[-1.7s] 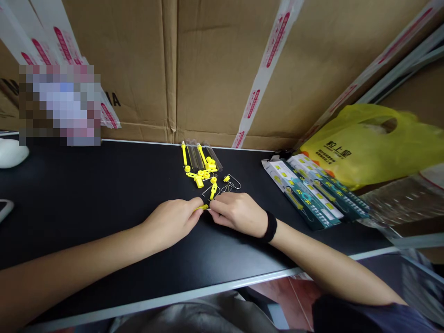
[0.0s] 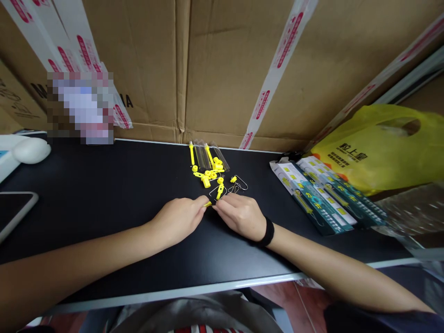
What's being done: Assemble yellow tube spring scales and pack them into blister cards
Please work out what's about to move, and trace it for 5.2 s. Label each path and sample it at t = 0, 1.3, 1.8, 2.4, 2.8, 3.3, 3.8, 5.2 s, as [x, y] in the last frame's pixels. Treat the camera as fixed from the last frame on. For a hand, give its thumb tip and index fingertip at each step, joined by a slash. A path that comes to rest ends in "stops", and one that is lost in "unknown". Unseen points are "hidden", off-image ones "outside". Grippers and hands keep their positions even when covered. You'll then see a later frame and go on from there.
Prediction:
yellow spring rod with cap and hook: [206, 205] [211, 201] [211, 203] [211, 202] [216, 204] [217, 208] [221, 180] [202, 193]
left hand: [203, 208]/[204, 208] [204, 208]/[202, 206] [206, 209]/[205, 210] [214, 204]/[207, 210] [218, 205]/[208, 211] [221, 210]/[210, 214] [205, 179]/[213, 183] [209, 184]/[209, 193]
right hand: [214, 207]/[222, 214] [219, 202]/[223, 211] [219, 203]/[224, 210] [218, 216]/[218, 201] [211, 215]/[214, 207] [220, 211]/[219, 208] [235, 179]/[234, 185] [234, 177]/[233, 186]

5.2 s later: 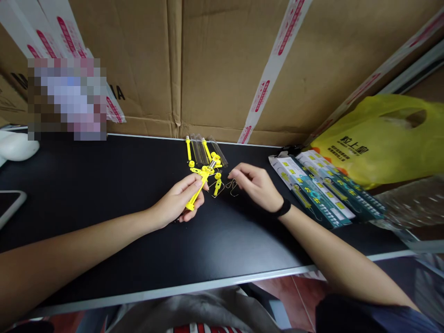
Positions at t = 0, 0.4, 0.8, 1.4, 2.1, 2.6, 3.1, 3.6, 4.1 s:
yellow spring rod with cap and hook: [198, 190] [200, 185] [204, 182] [209, 187] [210, 189] [211, 190] [207, 189] [211, 188] [212, 189]
clear plastic tube: [220, 154] [220, 154] [220, 152] [255, 146] [264, 144] [254, 150] [235, 166] [231, 171] [231, 171]
left hand: [205, 180]/[206, 190] [201, 187]/[205, 192] [205, 188]/[211, 188] [210, 191]/[217, 193] unknown
right hand: [231, 172]/[230, 182] [228, 155]/[229, 159] [213, 143]/[223, 151] [261, 140]/[248, 147] [267, 139]/[259, 150] [252, 148]/[247, 157] [225, 176]/[225, 175] [214, 186]/[212, 184] [212, 187]/[211, 185]

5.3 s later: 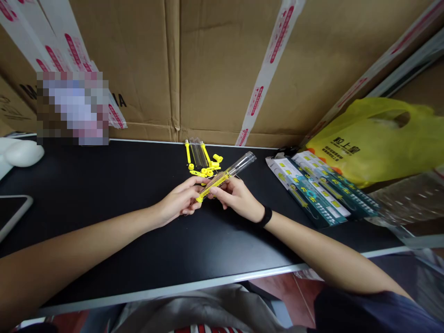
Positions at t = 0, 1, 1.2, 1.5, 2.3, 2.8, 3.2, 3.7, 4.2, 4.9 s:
yellow spring rod with cap and hook: [211, 188] [209, 188] [209, 188] [209, 190] [205, 189] [190, 201] [191, 205] [191, 205] [187, 211] [188, 213]
clear plastic tube: [230, 173] [243, 157] [239, 159] [232, 167] [234, 157] [226, 164] stops
yellow hanger piece with wire loop: [216, 188] [216, 188] [216, 188] [216, 188] [216, 188] [216, 188] [216, 190] [227, 176] [224, 180] [220, 190]
left hand: [205, 195]/[211, 185] [212, 189]/[211, 197] [212, 188]/[210, 196] [213, 189]/[210, 201] [205, 202]/[210, 199] [202, 183]/[209, 187] [204, 190]/[208, 192] [205, 187]/[209, 194] [205, 189]/[203, 189] [206, 190]/[206, 196]
right hand: [208, 190]/[207, 188] [226, 168]/[229, 175] [227, 166]/[230, 175] [216, 179]/[220, 182] [238, 162]/[244, 167] [227, 175]/[223, 175] [220, 188]/[218, 189] [220, 180]/[230, 178] [219, 179]/[222, 184] [215, 184]/[222, 192]

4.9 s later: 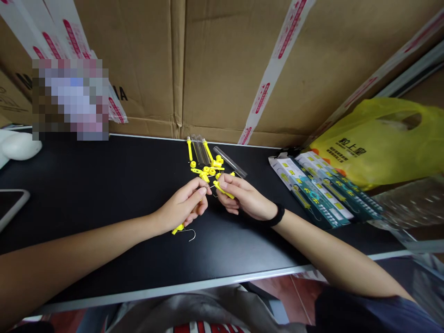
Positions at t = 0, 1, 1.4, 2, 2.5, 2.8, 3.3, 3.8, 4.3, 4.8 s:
yellow hanger piece with wire loop: [224, 190] [219, 195] [219, 196] [219, 197] [220, 194] [218, 197] stops
right hand: [218, 183]/[225, 191] [214, 188]/[221, 198] [215, 189]/[221, 198] [214, 189]/[221, 199] [216, 186]/[222, 199] [214, 188]/[221, 201] [214, 189]/[221, 202] [212, 191]/[220, 203] [213, 193]/[222, 203] [213, 195]/[222, 203]

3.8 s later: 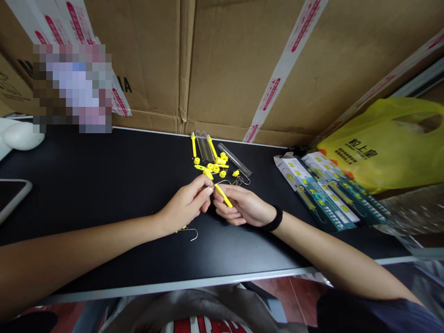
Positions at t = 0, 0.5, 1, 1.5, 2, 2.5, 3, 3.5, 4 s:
yellow hanger piece with wire loop: [223, 195] [225, 196] [224, 196] [222, 197] [218, 192] [219, 192] [220, 193] [221, 183] [222, 183]
left hand: [214, 189]/[212, 196] [214, 189]/[212, 197] [215, 190]/[213, 197] [214, 189]/[212, 198] [215, 190]/[211, 199] [216, 190]/[211, 204] [214, 191]/[207, 205] [212, 189]/[211, 202] [215, 192]/[218, 201]
right hand: [217, 188]/[224, 201] [217, 191]/[227, 201] [217, 193]/[227, 201] [214, 192]/[224, 201] [216, 192]/[222, 202] [217, 195]/[224, 199] [218, 196]/[228, 198] [227, 182]/[221, 179] [242, 162]/[243, 161]

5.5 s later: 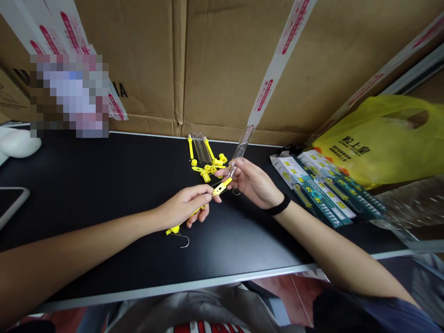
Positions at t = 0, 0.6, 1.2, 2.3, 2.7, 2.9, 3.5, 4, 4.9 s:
yellow spring rod with cap and hook: [192, 213] [190, 209] [198, 207] [241, 174] [238, 177] [236, 179] [236, 181] [236, 181] [237, 185]
clear plastic tube: [240, 152] [247, 156] [241, 168] [299, 133] [289, 137] [290, 137] [287, 141] [279, 145] [262, 170]
yellow hanger piece with wire loop: [222, 186] [220, 179] [234, 174] [294, 137] [287, 139] [286, 141] [284, 142] [285, 138] [299, 150]
left hand: [214, 195]/[217, 204] [209, 188]/[211, 192] [207, 200]/[211, 171] [220, 197]/[221, 195] [223, 206]/[219, 201] [222, 201]/[219, 204] [223, 200]/[220, 207] [222, 196]/[216, 207] [222, 197]/[214, 209]
right hand: [236, 160]/[233, 166] [227, 176]/[223, 171] [219, 191]/[218, 183] [251, 162]/[257, 155] [247, 164]/[253, 158] [245, 166]/[251, 159] [244, 168]/[249, 161] [243, 175]/[241, 171] [224, 196]/[223, 189]

